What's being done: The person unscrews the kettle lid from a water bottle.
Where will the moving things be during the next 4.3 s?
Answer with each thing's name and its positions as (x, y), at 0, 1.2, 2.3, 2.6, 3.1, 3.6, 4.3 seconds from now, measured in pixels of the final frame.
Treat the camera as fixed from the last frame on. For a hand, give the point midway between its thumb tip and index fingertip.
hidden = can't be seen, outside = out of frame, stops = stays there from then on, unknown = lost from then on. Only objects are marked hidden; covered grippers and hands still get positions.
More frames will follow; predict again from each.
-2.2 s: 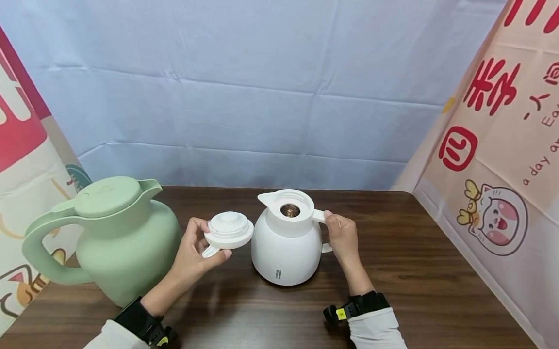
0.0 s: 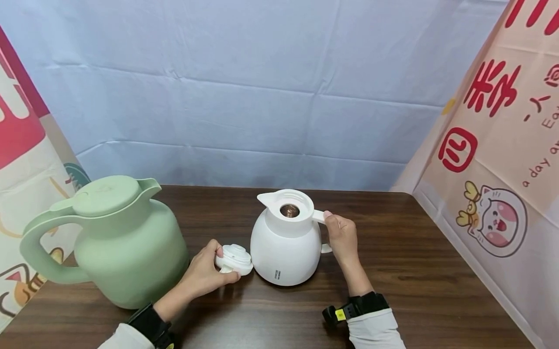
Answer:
white kettle lid: (235, 260) (230, 260) (236, 255) (242, 245) (244, 229) (245, 217) (245, 206)
small white kettle: (286, 241) (286, 241) (289, 231) (293, 223) (295, 211) (294, 205) (294, 196)
left hand: (235, 266) (224, 272) (227, 264) (235, 254) (237, 237) (240, 226) (242, 216)
right hand: (336, 224) (337, 225) (335, 220) (338, 212) (336, 201) (334, 196) (330, 187)

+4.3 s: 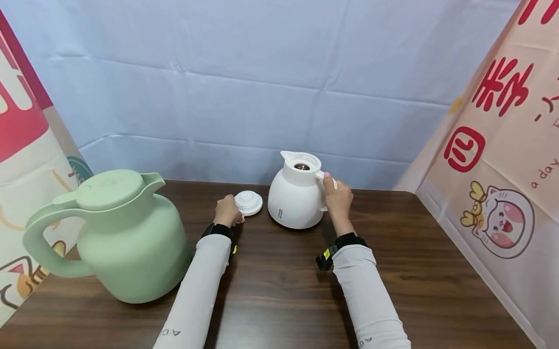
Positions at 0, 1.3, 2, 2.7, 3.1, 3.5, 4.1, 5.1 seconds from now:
left hand: (245, 211) (246, 208) (251, 204) (256, 208) (260, 215) (256, 227) (241, 219) (167, 197)
right hand: (334, 185) (331, 180) (334, 175) (336, 201) (331, 215) (316, 222) (291, 225) (249, 231)

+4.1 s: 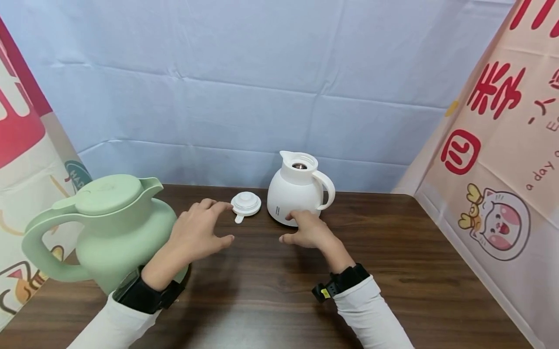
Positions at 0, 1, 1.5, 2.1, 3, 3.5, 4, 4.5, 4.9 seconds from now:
large green kettle: (126, 243) (126, 243) (126, 243) (126, 243) (125, 244) (147, 239) (177, 233) (201, 230) (218, 229)
green kettle lid: (107, 193) (107, 193) (107, 193) (107, 193) (107, 193) (133, 188) (168, 182) (195, 179) (215, 179)
left hand: (238, 223) (164, 202) (92, 198) (59, 211) (55, 229) (92, 219) (126, 211) (153, 208) (175, 203)
right hand: (289, 229) (247, 235) (243, 236) (229, 242) (234, 240) (246, 238) (260, 236) (274, 234) (284, 232)

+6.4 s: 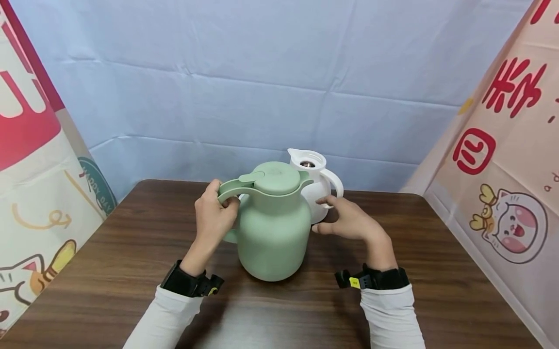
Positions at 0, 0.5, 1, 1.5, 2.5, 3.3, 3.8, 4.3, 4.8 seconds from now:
right hand: (322, 215) (316, 190) (293, 178) (269, 173) (261, 173) (259, 176) (262, 183) (261, 186) (268, 197)

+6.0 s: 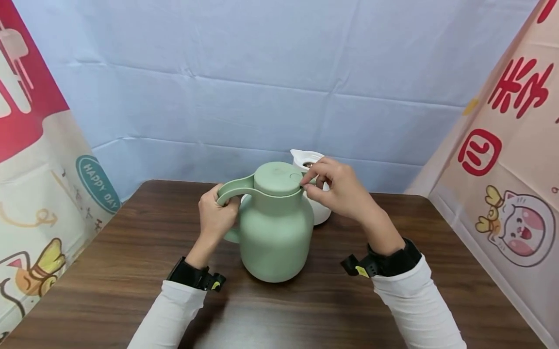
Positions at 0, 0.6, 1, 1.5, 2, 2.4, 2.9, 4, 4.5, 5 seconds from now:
right hand: (312, 187) (308, 170) (301, 164) (293, 161) (276, 155) (263, 161) (247, 178) (263, 197) (299, 195) (312, 180)

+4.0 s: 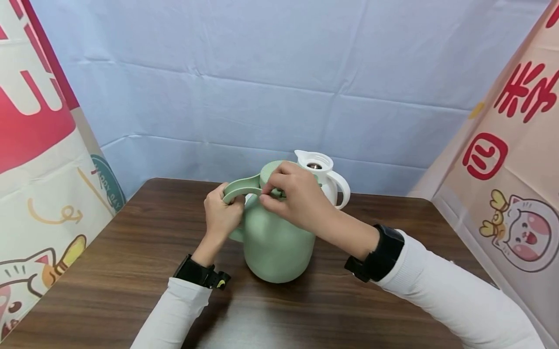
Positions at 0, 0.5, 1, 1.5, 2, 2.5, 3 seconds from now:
right hand: (271, 196) (307, 195) (319, 180) (321, 176) (280, 173) (271, 183) (271, 178)

